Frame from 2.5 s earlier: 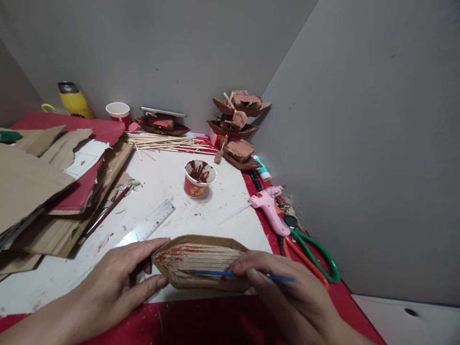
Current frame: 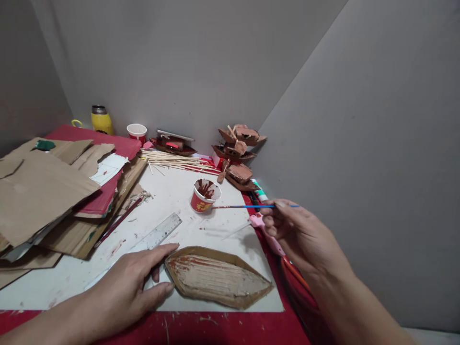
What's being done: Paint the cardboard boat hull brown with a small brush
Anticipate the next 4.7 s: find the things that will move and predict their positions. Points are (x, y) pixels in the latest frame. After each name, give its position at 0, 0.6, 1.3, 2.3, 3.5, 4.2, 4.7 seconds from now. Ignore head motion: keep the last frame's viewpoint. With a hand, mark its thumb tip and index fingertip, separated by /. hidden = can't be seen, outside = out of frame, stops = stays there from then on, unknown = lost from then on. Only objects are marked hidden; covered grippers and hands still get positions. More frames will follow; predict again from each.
small blue paintbrush: (252, 207) (247, 263) (251, 284) (245, 285) (235, 292) (244, 287) (242, 287)
right hand: (272, 203)/(268, 206) (258, 259)/(251, 263) (264, 290)/(252, 280) (264, 302)/(249, 284) (263, 313)/(246, 292) (271, 300)/(252, 289) (266, 300)/(247, 289)

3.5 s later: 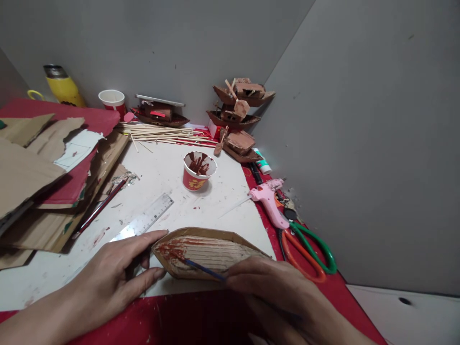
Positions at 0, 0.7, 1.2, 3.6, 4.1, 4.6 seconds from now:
cardboard boat hull: (207, 254) (207, 254) (207, 254) (203, 265) (182, 267) (181, 277)
small blue paintbrush: (227, 281) (238, 275) (235, 276) (227, 297) (222, 293) (217, 289)
left hand: (157, 269)/(169, 233) (157, 269)/(169, 234) (157, 270)/(169, 235) (171, 237)/(172, 245) (173, 244)/(168, 253) (176, 253)/(174, 266)
right hand: (258, 300)/(239, 283) (268, 288)/(247, 280) (263, 288)/(240, 280) (252, 307)/(235, 303) unknown

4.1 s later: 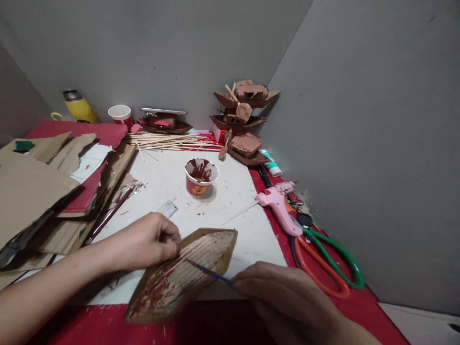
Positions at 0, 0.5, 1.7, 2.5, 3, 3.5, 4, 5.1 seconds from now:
cardboard boat hull: (184, 274) (183, 284) (180, 282) (180, 282) (179, 287) (181, 284) (181, 285) (178, 289)
small blue paintbrush: (220, 302) (215, 299) (212, 175) (244, 173) (246, 254) (231, 285) (226, 287) (213, 296)
left hand: (176, 251)/(170, 259) (178, 260)/(177, 273) (165, 264)/(179, 269) (165, 265)/(177, 268) (167, 263)/(179, 268) (169, 261)/(180, 267) (171, 262)/(180, 268) (173, 262)/(181, 270)

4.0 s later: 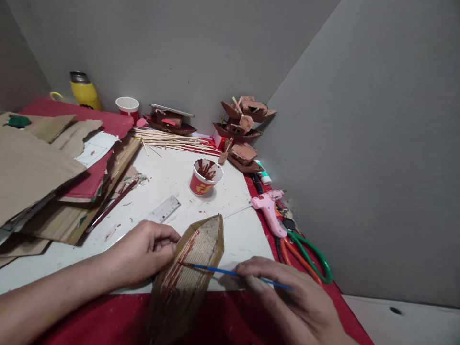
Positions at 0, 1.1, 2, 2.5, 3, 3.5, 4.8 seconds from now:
small blue paintbrush: (236, 274) (225, 281) (239, 268) (236, 271) (239, 261) (238, 266) (230, 165)
right hand: (252, 279)/(241, 274) (237, 278)/(229, 283) (250, 275)/(241, 270) (247, 280)/(242, 272) (248, 266)/(237, 264) (249, 273)/(239, 264) (231, 160)/(230, 165)

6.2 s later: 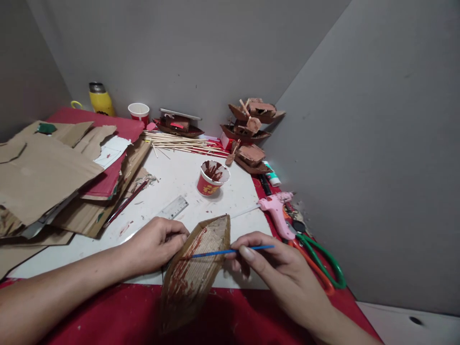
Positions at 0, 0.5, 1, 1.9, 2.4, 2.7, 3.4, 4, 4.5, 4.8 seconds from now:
small blue paintbrush: (226, 252) (232, 255) (235, 250) (240, 253) (248, 238) (242, 247) (241, 167) (263, 167) (259, 237) (235, 242)
right hand: (240, 247)/(232, 253) (242, 252)/(232, 257) (249, 248)/(239, 251) (252, 255)/(241, 250) (255, 242)/(247, 240) (253, 249)/(243, 249) (242, 166)/(242, 168) (275, 163)/(274, 165) (280, 233)/(272, 233) (245, 234)/(241, 243)

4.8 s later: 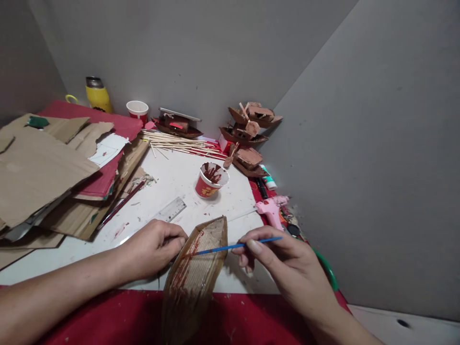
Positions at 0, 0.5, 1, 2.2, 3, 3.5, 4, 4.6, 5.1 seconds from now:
small blue paintbrush: (236, 246) (250, 227) (251, 235) (234, 253) (242, 259) (247, 267) (244, 264) (244, 260) (238, 266)
left hand: (186, 242)/(189, 257) (186, 242)/(187, 259) (187, 232)/(190, 242) (202, 218)/(196, 228) (188, 230)/(187, 234) (195, 231)/(193, 237) unknown
right hand: (246, 238)/(242, 248) (258, 228)/(253, 228) (261, 240)/(255, 237) (249, 268)/(238, 260) (256, 274)/(248, 264) (260, 277)/(251, 267) (259, 276)/(249, 269) (258, 273)/(249, 265) (252, 274)/(242, 268)

